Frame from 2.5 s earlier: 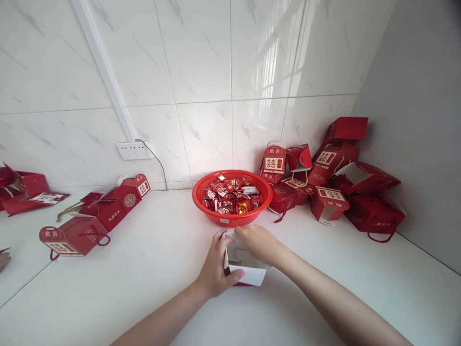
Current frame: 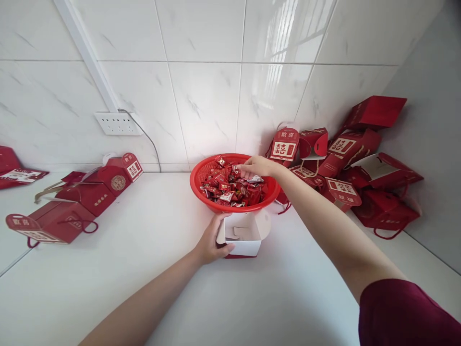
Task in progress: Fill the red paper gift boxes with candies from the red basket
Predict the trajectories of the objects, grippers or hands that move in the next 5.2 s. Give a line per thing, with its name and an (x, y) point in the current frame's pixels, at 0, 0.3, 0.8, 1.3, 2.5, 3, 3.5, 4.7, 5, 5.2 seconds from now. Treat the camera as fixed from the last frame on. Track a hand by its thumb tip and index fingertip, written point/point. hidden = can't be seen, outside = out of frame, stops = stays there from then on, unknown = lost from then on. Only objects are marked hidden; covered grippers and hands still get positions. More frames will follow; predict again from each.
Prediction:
red candy packet with gold emblem: hidden hidden hidden (239, 190) (244, 235) stops
right hand: (238, 169)/(241, 177) (222, 167)/(221, 167) (220, 180)/(220, 174) (236, 193)/(226, 184) (244, 193)/(241, 201) (221, 191)/(221, 190) (230, 206)/(230, 204) (232, 199)/(225, 197) (230, 187)/(228, 188) (242, 192)/(238, 182)

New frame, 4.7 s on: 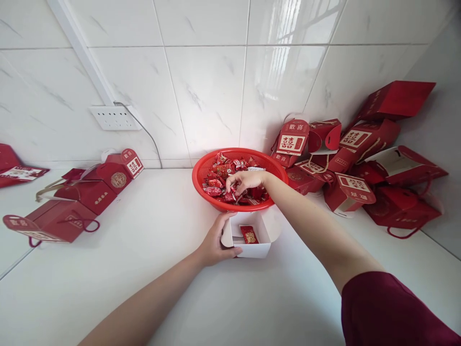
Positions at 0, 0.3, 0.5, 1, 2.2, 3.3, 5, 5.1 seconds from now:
small red gift box with white interior: (249, 236) (250, 237) (249, 236) (251, 235) (250, 239) (249, 239) (254, 245) (255, 245)
red and white candy packet: (233, 188) (231, 187) (238, 185) (244, 184) hidden hidden hidden hidden
left hand: (241, 251)/(235, 213) (241, 251)/(235, 214) (242, 250)/(236, 214) (244, 250)/(237, 214) (243, 256)/(238, 216) (244, 257)/(238, 217) (247, 271)/(244, 227) (246, 271)/(243, 226)
right hand: (236, 197)/(229, 194) (235, 184)/(232, 185) (248, 189)/(243, 178) (253, 187)/(243, 183) (221, 188)/(212, 194) (224, 207)/(220, 209) (235, 200)/(233, 202) unknown

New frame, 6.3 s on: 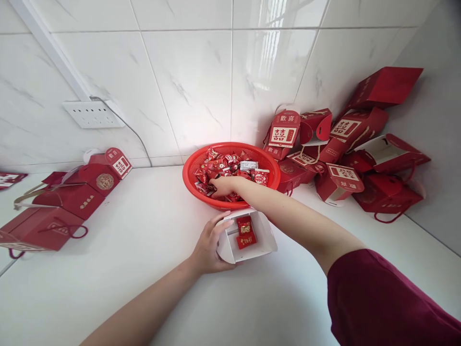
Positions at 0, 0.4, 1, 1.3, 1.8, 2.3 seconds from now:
small red gift box with white interior: (246, 237) (245, 236) (245, 238) (252, 254) (254, 257) (244, 247)
small red wrapped candy: hidden (213, 183) (237, 242) (237, 242) hidden hidden
left hand: (241, 264)/(233, 223) (241, 262)/(231, 218) (239, 256)/(228, 211) (230, 262)/(231, 216) (244, 282)/(245, 243) (210, 257)/(212, 222)
right hand: (215, 199)/(211, 187) (214, 184)/(211, 185) (268, 241)/(252, 210) (271, 284)/(272, 217) (266, 246)/(260, 217) (263, 243)/(252, 230)

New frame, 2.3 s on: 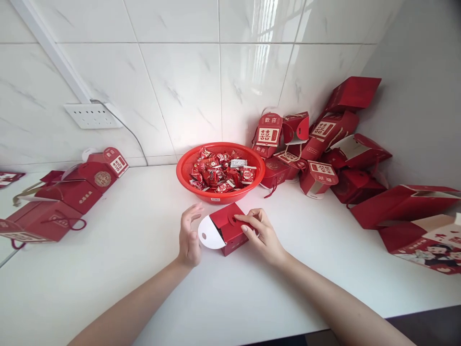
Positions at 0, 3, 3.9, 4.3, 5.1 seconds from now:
small red gift box with white interior: (227, 230) (333, 187) stops
red plastic candy basket: (220, 172) (220, 172) (220, 172) (217, 170) (204, 185)
red floral paper gift bag: hidden (325, 217) (291, 159) (266, 109) (239, 140)
left hand: (196, 236)/(200, 209) (212, 234)/(221, 225) (202, 227)/(206, 211) (194, 185)/(196, 194) (169, 200)/(170, 207)
right hand: (244, 226)/(236, 217) (322, 208)/(342, 198) (320, 149)/(322, 152) (296, 108)/(295, 114) (252, 144)/(247, 137)

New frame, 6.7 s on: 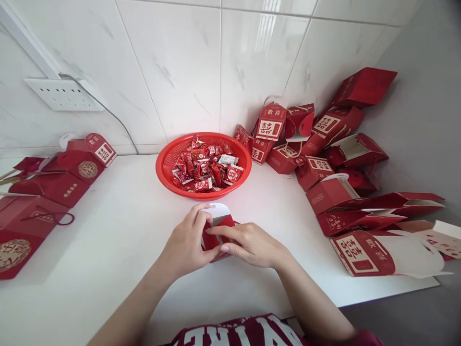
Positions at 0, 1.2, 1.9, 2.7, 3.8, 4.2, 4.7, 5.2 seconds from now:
small red gift box with cord handle: (220, 234) (223, 229) (219, 228) (221, 234) (210, 227) stops
red candy packet with white edges: (204, 185) (204, 185) (204, 185) (204, 185) (197, 187) (196, 182) (216, 210) (210, 231)
left hand: (219, 242)/(212, 227) (213, 243)/(209, 233) (217, 253)/(214, 222) (221, 264)/(215, 213) (215, 248)/(203, 204) stops
right hand: (222, 245)/(211, 232) (241, 222)/(249, 232) (235, 252)/(226, 210) (233, 259)/(226, 212) (201, 190)/(195, 189) (194, 184)/(197, 185) (218, 218)/(206, 203) (215, 188)/(214, 197)

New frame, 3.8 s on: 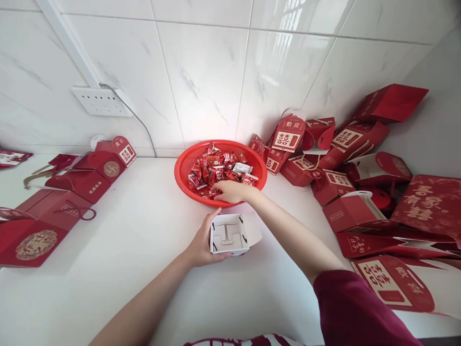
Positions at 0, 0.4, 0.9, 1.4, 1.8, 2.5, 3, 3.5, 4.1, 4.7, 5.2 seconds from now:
red candy packet with white edges: (215, 192) (214, 187) (235, 218) (225, 238) stops
red candy packet with gold picture: hidden hidden hidden hidden hidden hidden hidden hidden (220, 188) (240, 231) (236, 236)
right hand: (217, 196)/(211, 194) (211, 189)/(213, 190) (238, 226)/(225, 209) (232, 195)/(231, 203) (227, 191)/(212, 190) (215, 180)/(215, 174) (219, 179)/(220, 184) (225, 194)/(223, 194) (223, 192)/(220, 190) (251, 222)/(240, 238) (227, 182)/(219, 187)

